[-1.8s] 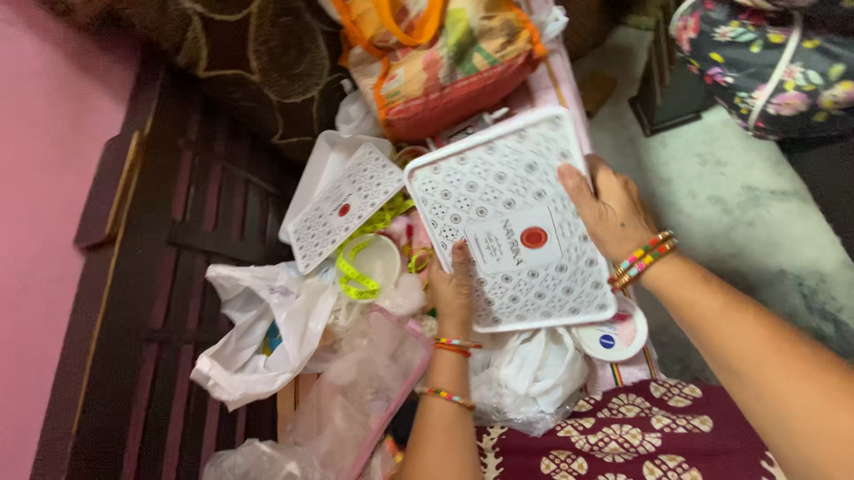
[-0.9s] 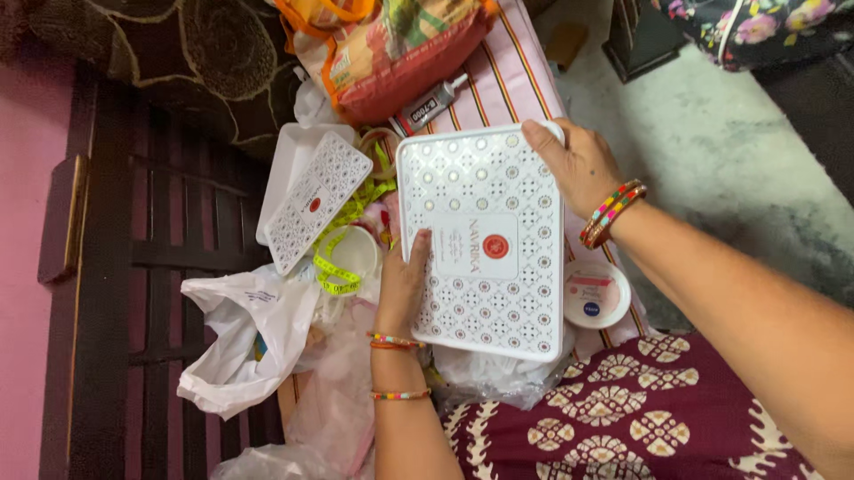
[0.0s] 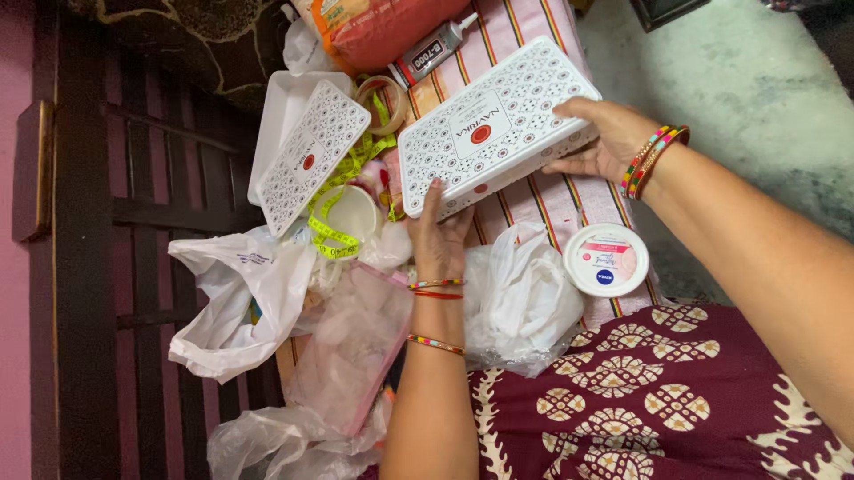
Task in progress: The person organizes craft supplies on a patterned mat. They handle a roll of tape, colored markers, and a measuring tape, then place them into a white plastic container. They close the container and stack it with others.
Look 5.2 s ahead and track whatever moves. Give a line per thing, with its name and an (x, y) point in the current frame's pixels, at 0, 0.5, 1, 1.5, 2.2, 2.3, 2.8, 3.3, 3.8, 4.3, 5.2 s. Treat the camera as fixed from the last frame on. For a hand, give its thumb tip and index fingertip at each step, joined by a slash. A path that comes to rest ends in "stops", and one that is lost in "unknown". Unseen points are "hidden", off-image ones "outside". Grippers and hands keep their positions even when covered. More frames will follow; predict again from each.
large white patterned box: (496, 128) (463, 146) (460, 141) (472, 138) (467, 157) (469, 160) (467, 160) (498, 157) (480, 143) (499, 149) (512, 152)
left hand: (434, 184)/(425, 173) (459, 187)/(466, 177) (462, 191)/(462, 182) (463, 190)/(462, 177) (469, 200)/(456, 180) (466, 201)/(459, 182) (449, 203)/(448, 186) (444, 208)/(449, 195) (417, 205)/(430, 191) (420, 200)/(436, 188) (446, 207)/(434, 194)
right hand: (557, 106)/(548, 113) (517, 158)/(513, 159) (515, 147)/(511, 158) (521, 132)/(520, 144) (531, 122)/(532, 141) (536, 118)/(535, 132) (540, 119)/(542, 139) (533, 134)/(534, 155) (520, 125)/(519, 139) (548, 100)/(544, 125) (569, 136)/(565, 115)

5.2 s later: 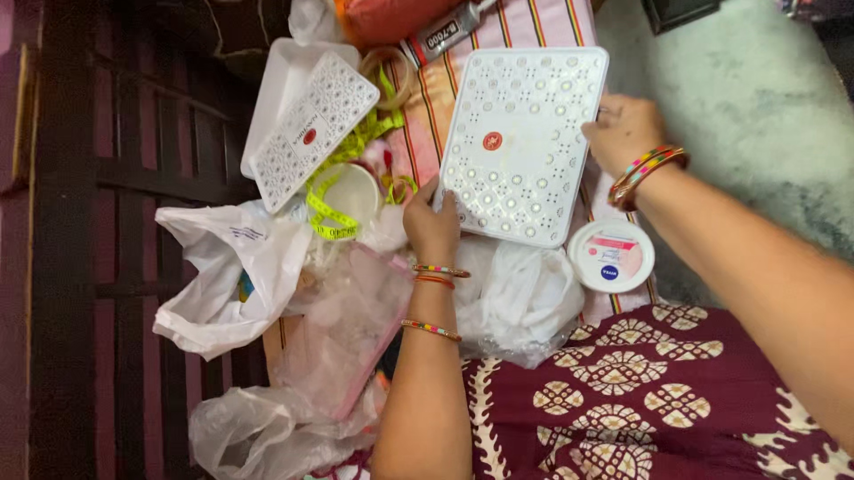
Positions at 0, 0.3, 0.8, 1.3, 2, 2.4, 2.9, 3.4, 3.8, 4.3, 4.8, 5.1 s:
large white patterned box: (520, 144) (515, 143) (490, 126) (489, 121) (505, 116) (491, 133) (524, 114) (502, 107) (515, 111) (531, 128) (576, 147) (583, 149)
left hand: (449, 194)/(436, 181) (437, 187)/(433, 179) (429, 196)/(421, 185) (431, 193)/(422, 183) (466, 166)/(466, 182) (442, 165)/(405, 136) (527, 178)/(450, 124) (540, 183)/(504, 130) (515, 184)/(458, 131) (521, 172)/(474, 140) (541, 191)/(499, 144) (548, 202)/(510, 150)
right hand: (579, 132)/(576, 111) (592, 131)/(585, 132) (585, 148)/(573, 141) (586, 141)/(585, 128) (589, 101)/(575, 95) (577, 116)/(553, 112) (562, 126)/(543, 134) (549, 118)/(524, 112) (561, 118)/(575, 60) (586, 86)/(617, 40) (662, 45)/(633, 61) (642, 54)/(636, 67)

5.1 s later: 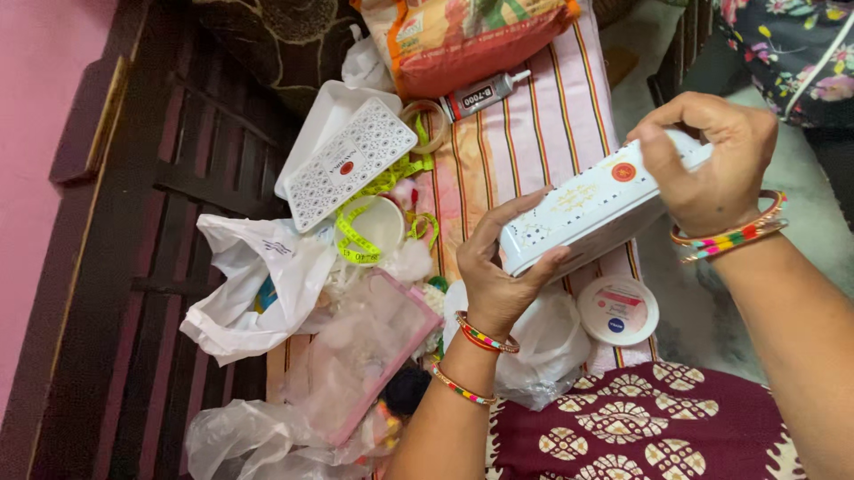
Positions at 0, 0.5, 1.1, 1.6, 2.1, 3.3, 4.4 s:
large white patterned box: (603, 203) (577, 172) (515, 156) (545, 177) (514, 162) (568, 156) (568, 156)
white patterned lid: (350, 164) (350, 164) (350, 164) (350, 164) (350, 164) (280, 218) (175, 263)
plain white plastic tray: (320, 123) (320, 123) (320, 123) (320, 123) (320, 123) hidden (385, 152)
left hand: (569, 246)/(537, 198) (545, 251)/(525, 214) (537, 236)/(534, 217) (530, 229)/(531, 224) (513, 224)/(509, 229) (327, 241)/(342, 213) (250, 287)/(250, 247)
right hand: (656, 130)/(649, 140) (678, 117)/(631, 141) (612, 131)/(597, 146) (614, 138)/(610, 128) (539, 217)/(538, 157) (362, 179)/(358, 171) (442, 174)/(416, 171)

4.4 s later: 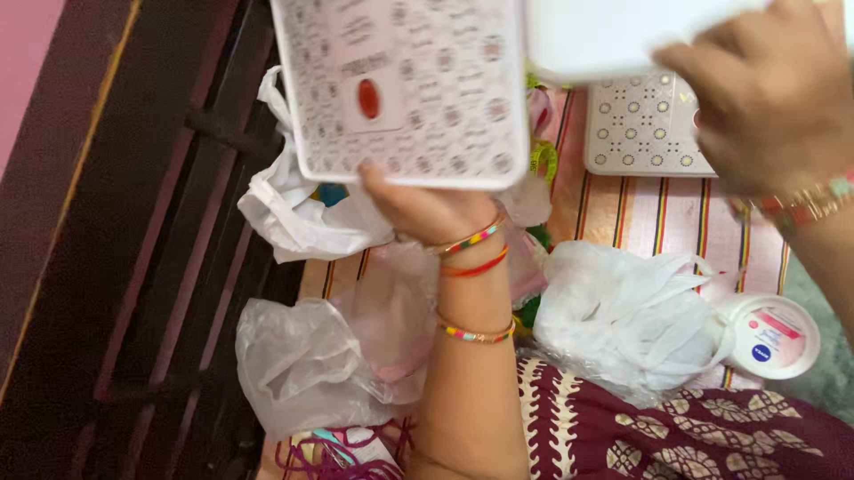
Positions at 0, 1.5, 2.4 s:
white patterned lid: (400, 80) outside outside
plain white plastic tray: (627, 29) outside outside
neon yellow measuring tape: (542, 157) (517, 199) outside
left hand: (362, 159)/(367, 99) (452, 202)/(448, 190) unknown
right hand: (689, 97)/(655, 78) outside outside

